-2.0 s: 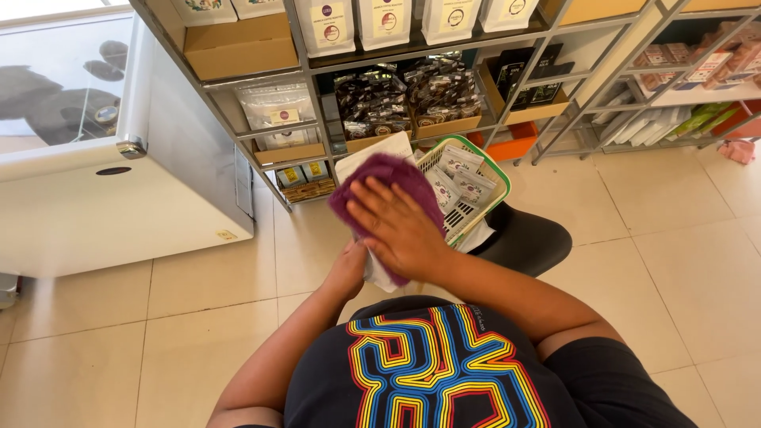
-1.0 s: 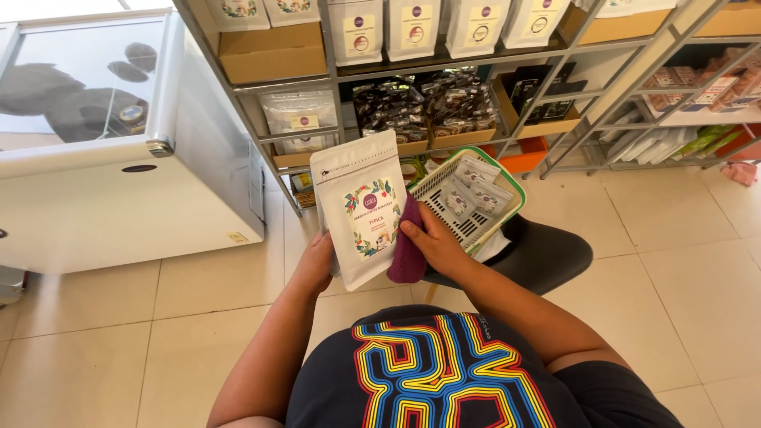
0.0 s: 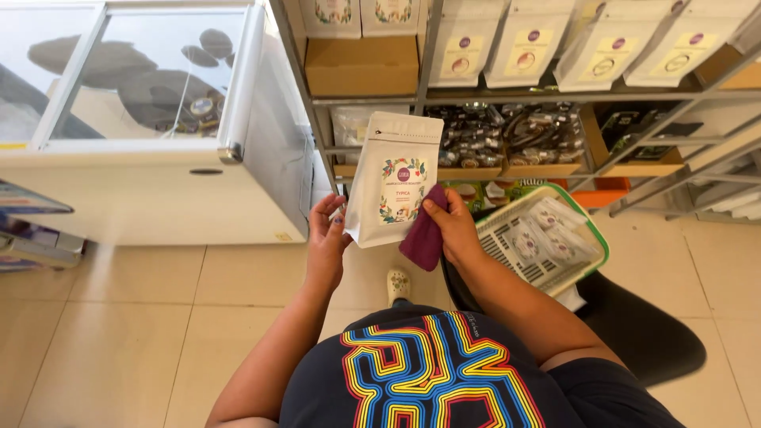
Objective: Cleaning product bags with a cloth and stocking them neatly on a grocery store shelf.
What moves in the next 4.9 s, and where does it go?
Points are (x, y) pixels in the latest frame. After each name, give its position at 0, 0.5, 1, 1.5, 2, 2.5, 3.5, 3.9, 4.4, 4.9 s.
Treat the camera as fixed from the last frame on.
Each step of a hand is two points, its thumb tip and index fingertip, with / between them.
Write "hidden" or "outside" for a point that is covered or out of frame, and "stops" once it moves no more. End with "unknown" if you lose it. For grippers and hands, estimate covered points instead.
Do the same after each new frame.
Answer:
purple cloth: (426, 231) (399, 149) (373, 109) (365, 103) (362, 107) (373, 101) (365, 110) (371, 112) (368, 113) (381, 113)
white bag with floral label: (396, 181) (376, 101) (350, 69) (341, 69) (338, 67) (336, 68) (338, 67) (334, 57) stops
left hand: (338, 213)/(336, 196) (359, 152)/(333, 117) (360, 136)/(345, 89) (355, 145)/(349, 100) (353, 146)/(345, 103) (351, 148)/(344, 107) (349, 148)/(348, 107) (352, 148)/(347, 106) (355, 151)/(350, 109) (352, 128)/(353, 95)
right hand: (427, 200)/(428, 194) (402, 124)/(408, 118) (374, 93)/(383, 93) (367, 86)/(372, 70) (362, 90)/(368, 76) (380, 92)/(388, 81) (370, 112)/(373, 98) (375, 115)/(381, 99) (370, 120)/(374, 107) (396, 108)/(398, 99)

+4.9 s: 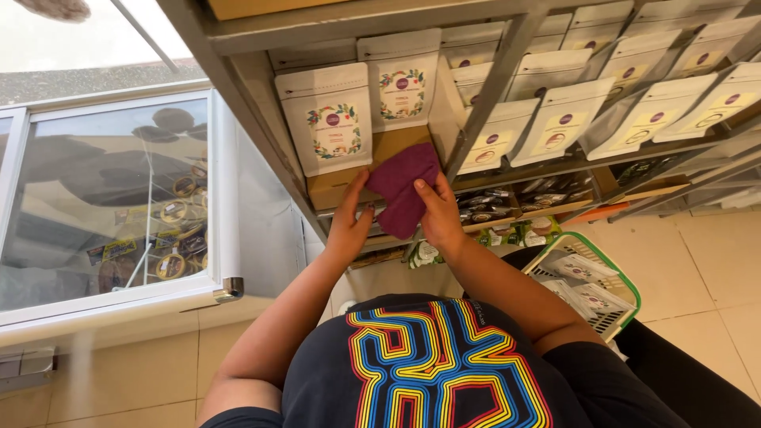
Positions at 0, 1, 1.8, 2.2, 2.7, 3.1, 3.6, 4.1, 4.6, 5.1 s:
purple cloth: (402, 188) (446, 308) (464, 412) (525, 416) (605, 358) (581, 339) (544, 297) (573, 294) (687, 355) (671, 417)
white bag with floral label: hidden (561, 293) (561, 293) (561, 293) (561, 293) (561, 293) (561, 293) (559, 272) (591, 327) (553, 352)
left hand: (371, 211)/(366, 174) (454, 352)/(459, 340) outside (520, 427)/(526, 406) (596, 368)/(592, 353) (574, 331)/(568, 320) (566, 325)/(558, 309) (543, 317)/(532, 302) (571, 356)/(558, 310) (529, 384)/(543, 376)
right hand: (420, 182)/(418, 167) (461, 320)/(450, 288) (497, 408)/(467, 381) (529, 395)/(518, 373) (616, 361)/(611, 346) (585, 329)/(581, 321) (556, 300)/(553, 289) (582, 285)/(574, 277) (728, 331)/(697, 315) (685, 383)/(670, 349)

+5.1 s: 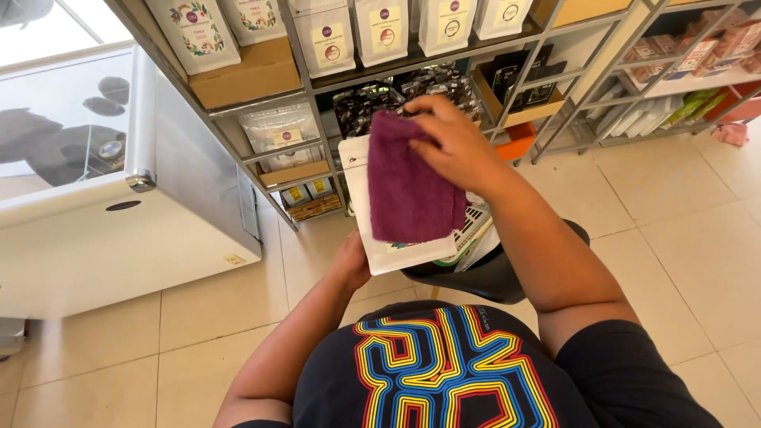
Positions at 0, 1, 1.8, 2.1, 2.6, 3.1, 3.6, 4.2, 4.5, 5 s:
purple cloth: (411, 181) (426, 179) (453, 186) (435, 231) (468, 185) (448, 197) (395, 181) (412, 188) (375, 210) (352, 208)
white bag with floral label: (395, 204) (394, 181) (397, 178) (371, 179) (411, 195) (428, 191) (411, 206) (372, 198) (338, 191) (309, 195)
left hand: (372, 227)/(390, 225) (376, 214)/(390, 201) (376, 206)/(370, 187) (352, 199)/(361, 187) (380, 209)/(387, 195) (428, 235)/(408, 195) (391, 227)/(402, 216) (359, 222)/(377, 212) (339, 226)/(348, 210) (340, 251)/(313, 210)
right hand: (409, 148)/(399, 127) (399, 225)/(400, 179) (451, 205)/(450, 166) (441, 257)/(432, 226) (484, 194)/(462, 172) (459, 195)/(436, 184) (408, 221)/(396, 182) (405, 232)/(400, 193) (371, 263)/(365, 220) (347, 217)/(348, 205)

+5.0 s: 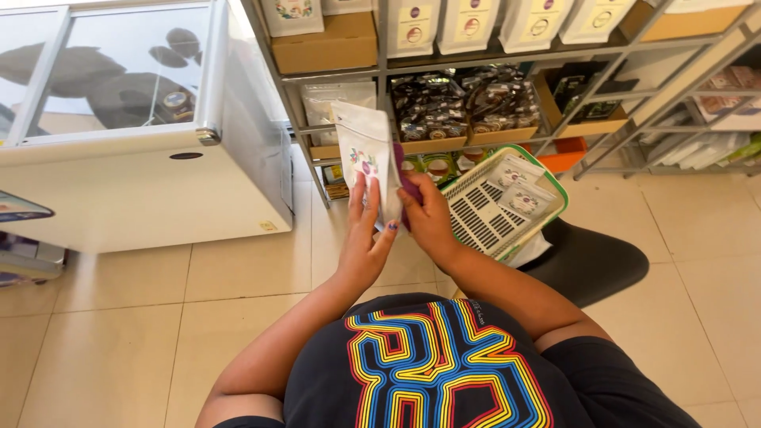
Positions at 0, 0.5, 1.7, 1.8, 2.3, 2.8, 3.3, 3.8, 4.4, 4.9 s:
purple cloth: (405, 184) (438, 140) (366, 124) (362, 121) (342, 111) (341, 104) (340, 103) (341, 102) (345, 98) (347, 99)
white bag with floral label: (291, 7) (291, 7) (291, 7) (291, 7) (291, 7) (291, 7) (266, 2) (275, 9) (282, 8) (282, 8)
white bag with floral label: (367, 164) (383, 135) (360, 46) (364, 44) (356, 32) (353, 23) (353, 28) (353, 16) stops
left hand: (392, 225)/(374, 179) (375, 181)/(355, 155) (339, 79)/(322, 54) (343, 75)/(328, 48) (336, 67)/(323, 41) (321, 58)/(317, 30) (317, 64)/(314, 44) (329, 78)/(329, 55) (330, 76)/(333, 55) (334, 78)/(336, 48)
right hand: (400, 192)/(402, 181) (429, 144)/(424, 134) (374, 97)/(392, 76) (371, 100)/(396, 75) (347, 100)/(355, 59) (344, 94)/(357, 48) (343, 95)/(353, 54) (339, 86)/(343, 49) (344, 79)/(349, 42) (343, 77)/(343, 45)

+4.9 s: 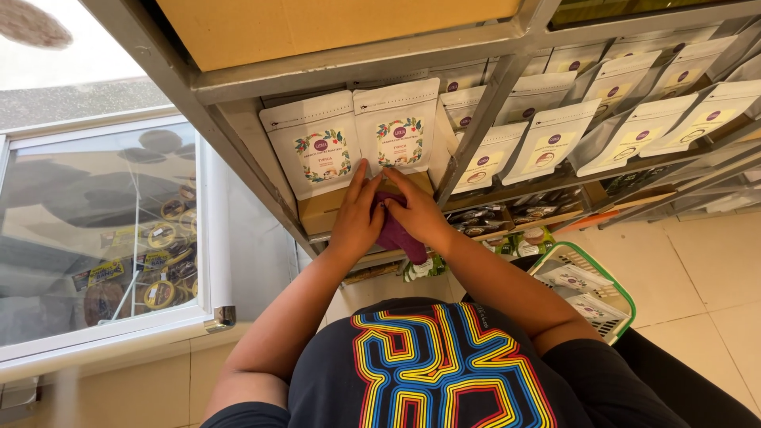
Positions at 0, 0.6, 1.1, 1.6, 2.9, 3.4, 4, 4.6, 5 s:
purple cloth: (396, 229) (395, 230) (435, 270) (510, 326) (594, 335) (559, 289) (614, 310) (736, 415) outside
white bag with floral label: (594, 314) (594, 314) (594, 314) (594, 314) (594, 314) (594, 314) (602, 318) (575, 361) (571, 355)
left hand: (379, 206)/(380, 174) (382, 215)/(381, 189) (427, 258)/(423, 260) (513, 351)/(509, 328) (576, 344)/(566, 322) (576, 335)/(569, 319) (539, 323)/(534, 308) (544, 374)/(553, 360) (533, 376)/(541, 354)
right hand: (388, 203)/(385, 167) (399, 205)/(392, 188) (458, 257)/(457, 234) (541, 293)/(489, 290) (595, 313)/(584, 308) (562, 291)/(558, 281) (624, 305)/(612, 291) (744, 402)/(724, 367) outside

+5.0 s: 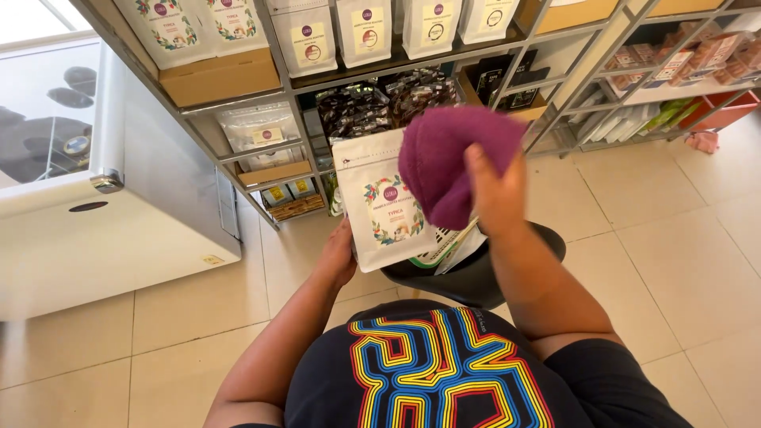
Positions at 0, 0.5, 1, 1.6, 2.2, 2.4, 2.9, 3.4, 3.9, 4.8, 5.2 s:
purple cloth: (455, 163) (435, 168) (429, 201) (442, 188) (457, 206) (445, 220) (450, 195) (433, 268) (399, 211) (419, 192) (430, 198)
white bag with floral label: (386, 200) (411, 207) (427, 185) (413, 179) (417, 168) (401, 173) (403, 199) (425, 196) (375, 159) (398, 196) (389, 188)
left hand: (352, 216)/(368, 206) (380, 217)/(394, 208) (391, 208)/(395, 187) (386, 207)/(395, 190) (385, 202)/(378, 175) (366, 200)/(370, 185) (363, 207)/(379, 201) (394, 207)/(370, 176) (362, 207)/(367, 198) (377, 220)/(391, 212) (364, 215)/(376, 205)
right hand: (470, 147)/(466, 124) (387, 223)/(384, 169) (395, 245)/(382, 195) (423, 205)/(425, 155) (461, 192)/(470, 155) (447, 213)/(442, 179) (440, 197)/(441, 156) (440, 189)/(410, 186) (398, 226)/(403, 178) (408, 179)/(421, 132) (432, 176)/(435, 140)

